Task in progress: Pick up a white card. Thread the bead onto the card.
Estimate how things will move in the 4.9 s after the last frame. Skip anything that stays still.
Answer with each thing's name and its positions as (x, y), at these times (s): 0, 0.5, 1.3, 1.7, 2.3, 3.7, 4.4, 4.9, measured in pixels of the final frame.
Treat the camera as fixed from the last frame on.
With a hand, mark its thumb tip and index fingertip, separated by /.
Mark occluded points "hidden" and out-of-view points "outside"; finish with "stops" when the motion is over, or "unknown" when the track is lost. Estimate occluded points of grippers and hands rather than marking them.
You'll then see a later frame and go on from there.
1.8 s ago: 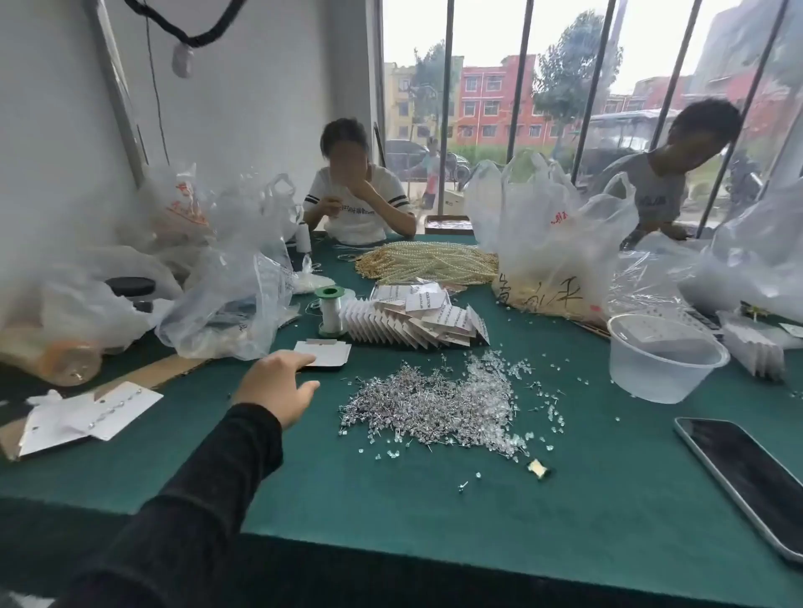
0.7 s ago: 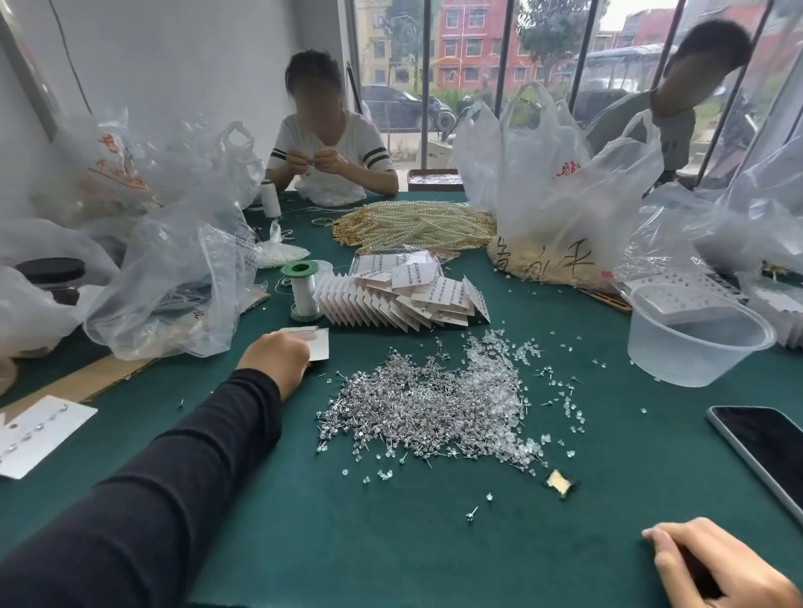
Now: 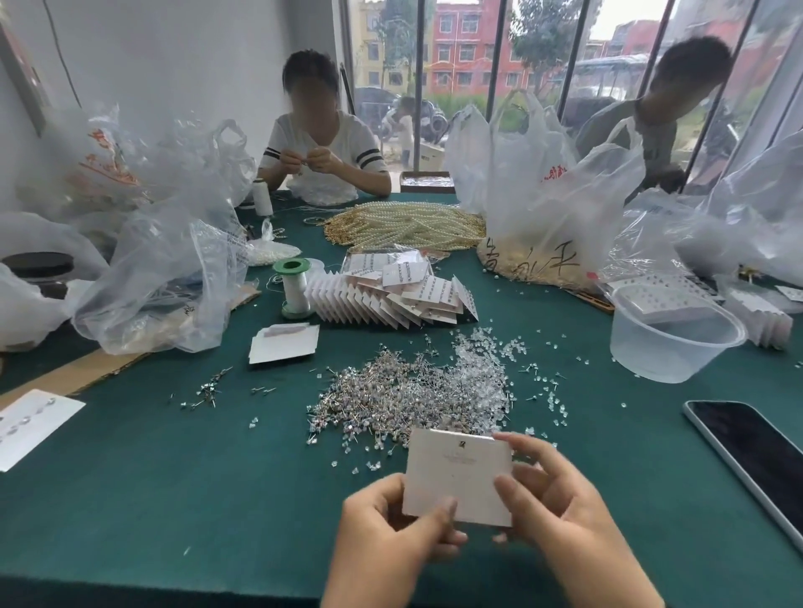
white earring display card: (458, 478) (500, 465) (501, 462) (499, 462) (500, 461) (527, 432) (455, 356) (439, 358)
left hand: (455, 508)/(455, 505) (424, 400)/(399, 370) (417, 388)/(420, 388) (452, 391)/(445, 387) (458, 386)/(450, 374) (497, 447)/(496, 415) (447, 382)/(452, 379) (437, 384)/(441, 387)
right hand: (490, 485)/(483, 443) (521, 451)/(521, 430) (520, 448)/(521, 429) (519, 449)/(521, 428) (521, 449)/(521, 428) (556, 425)/(552, 411) (483, 389)/(483, 390) (496, 374)/(497, 380)

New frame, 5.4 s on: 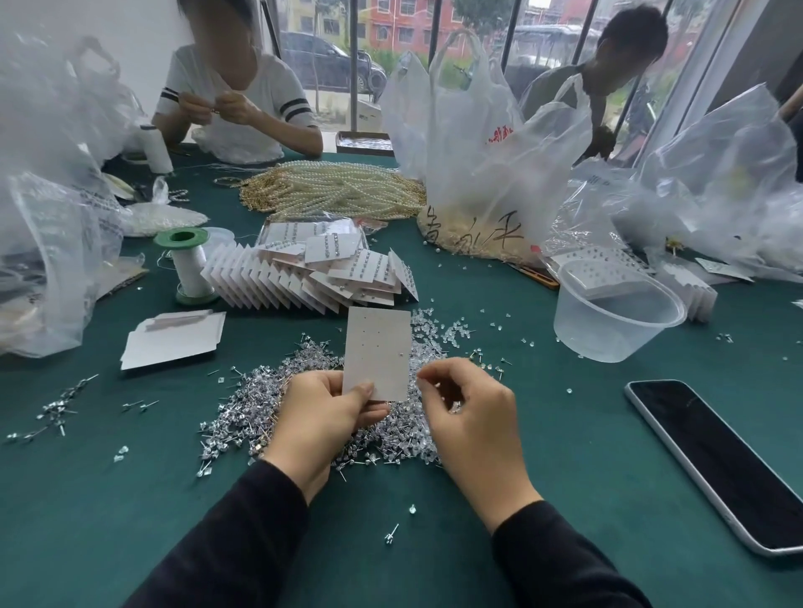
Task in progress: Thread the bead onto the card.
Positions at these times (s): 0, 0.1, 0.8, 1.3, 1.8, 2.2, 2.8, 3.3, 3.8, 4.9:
white earring display card: (376, 355) (384, 357) (383, 361) (384, 362) (381, 360) (384, 356) (396, 337) (460, 358) (443, 375) (405, 394)
left hand: (371, 380)/(380, 383) (376, 381)/(389, 384) (380, 386)/(396, 388) (384, 390)/(398, 388) (378, 385)/(396, 387) (378, 382)/(393, 384) (381, 342)/(412, 362) (364, 389)/(359, 390) (346, 365)/(349, 375) (406, 371)/(409, 354)
right hand: (421, 380)/(417, 378) (404, 387)/(399, 383) (395, 393)/(390, 395) (392, 396)/(387, 399) (396, 395)/(391, 397) (391, 394)/(390, 396) (412, 375)/(408, 373) (486, 348)/(491, 342) (468, 362)/(466, 351) (422, 378)/(415, 364)

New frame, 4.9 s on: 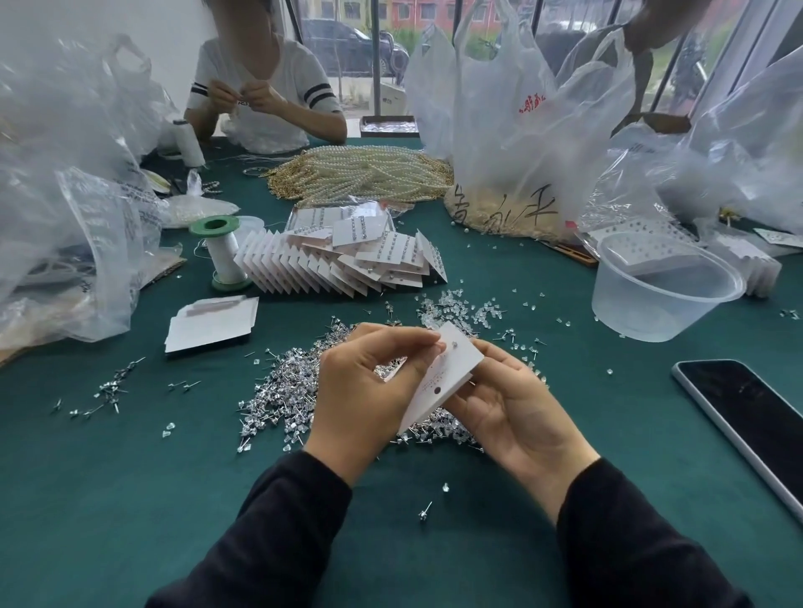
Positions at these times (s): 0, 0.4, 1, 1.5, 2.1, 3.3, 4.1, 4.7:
white earring display card: (435, 374) (437, 377) (445, 366) (397, 353) (402, 354) (417, 364) (443, 380) (444, 382)
left hand: (436, 350)/(438, 332) (439, 354)/(440, 332) (481, 391)/(460, 346) (400, 321)/(394, 365) (402, 319)/(400, 349) (419, 331)/(419, 356) (445, 345)/(440, 368) (444, 352)/(433, 382)
right hand: (453, 356)/(446, 343) (453, 357)/(435, 339) (452, 350)/(435, 347) (482, 337)/(472, 331) (481, 349)/(480, 352) (490, 356)/(487, 360) (455, 358)/(455, 356) (456, 362)/(449, 360)

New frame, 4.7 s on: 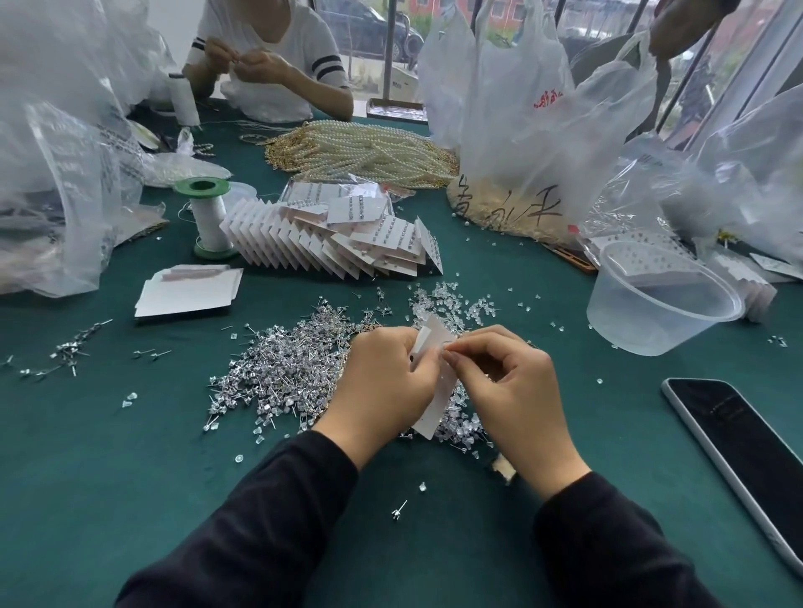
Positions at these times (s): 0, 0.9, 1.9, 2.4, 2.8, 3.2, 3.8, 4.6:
white earring display card: (432, 376) (427, 380) (532, 341) (521, 355) (505, 368) (486, 372) (473, 376) (450, 372)
left hand: (435, 345)/(421, 376) (432, 341)/(413, 373) (417, 396)/(410, 358) (398, 341)/(394, 346) (449, 357)/(448, 363) (462, 381)/(462, 377) (461, 380)/(466, 377) (444, 362)/(447, 353)
right hand: (446, 357)/(440, 354) (443, 356)/(440, 360) (530, 322)/(498, 304) (519, 334)/(486, 317) (503, 361)/(467, 339) (472, 363)/(465, 357) (463, 356)/(462, 357) (452, 363)/(450, 364)

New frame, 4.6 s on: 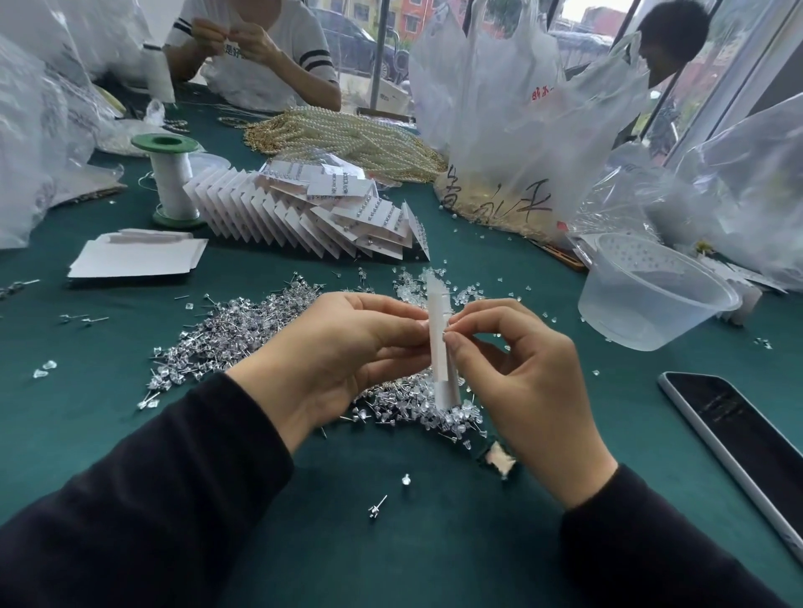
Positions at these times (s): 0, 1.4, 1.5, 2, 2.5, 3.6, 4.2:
white earring display card: (442, 347) (524, 325) (521, 326) (525, 325) (515, 329) (515, 330) (503, 332)
left hand: (435, 335)/(439, 325) (458, 394)/(458, 390) (456, 384)/(455, 384) (460, 395)/(462, 394) (456, 381)/(451, 380) (365, 336)/(361, 336) (400, 326)/(378, 330)
right hand: (443, 339)/(442, 337) (519, 308)/(511, 307) (516, 308)/(506, 308) (523, 313)/(509, 310) (510, 321)/(496, 315) (515, 326)/(495, 315) (491, 322)/(476, 320)

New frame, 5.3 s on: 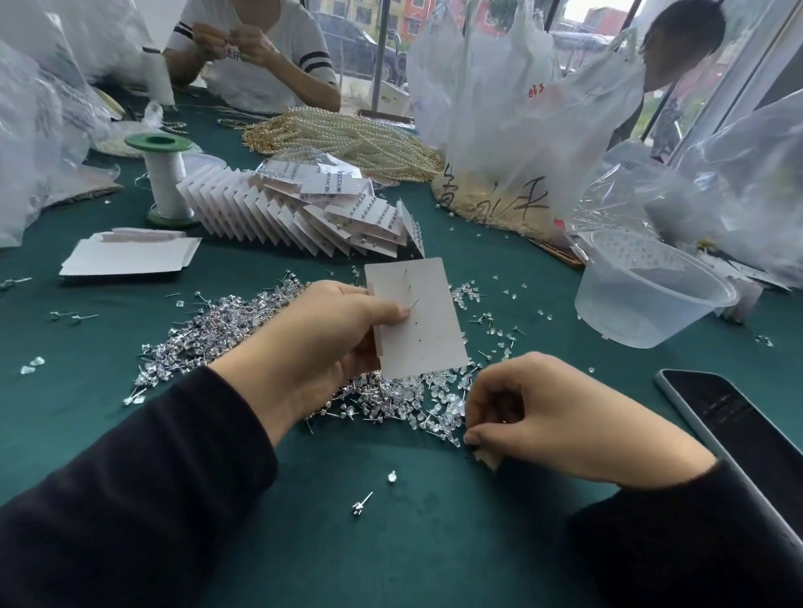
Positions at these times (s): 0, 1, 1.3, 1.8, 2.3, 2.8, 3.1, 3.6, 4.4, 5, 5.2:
white earring display card: (415, 318) (435, 349) (430, 345) (429, 347) (425, 351) (423, 351) (423, 353) (485, 312) (472, 330) (472, 337) (470, 339)
left hand: (409, 316)/(414, 311) (427, 339)/(439, 356) (423, 332)/(421, 349) (433, 332)/(429, 347) (428, 337)/(411, 347) (425, 335)/(399, 357) (454, 331)/(410, 359) (375, 342)/(370, 340) (459, 317)/(466, 314) (444, 318)/(455, 318) (441, 320)/(444, 324)
right hand: (464, 429)/(473, 437) (443, 334)/(446, 340) (441, 336)/(444, 342) (440, 336)/(443, 341) (435, 340)/(437, 345) (436, 343)/(433, 351) (435, 342)/(434, 350) (479, 308)/(477, 309) (461, 330)/(436, 311) (465, 338)/(443, 316) (453, 343)/(439, 322)

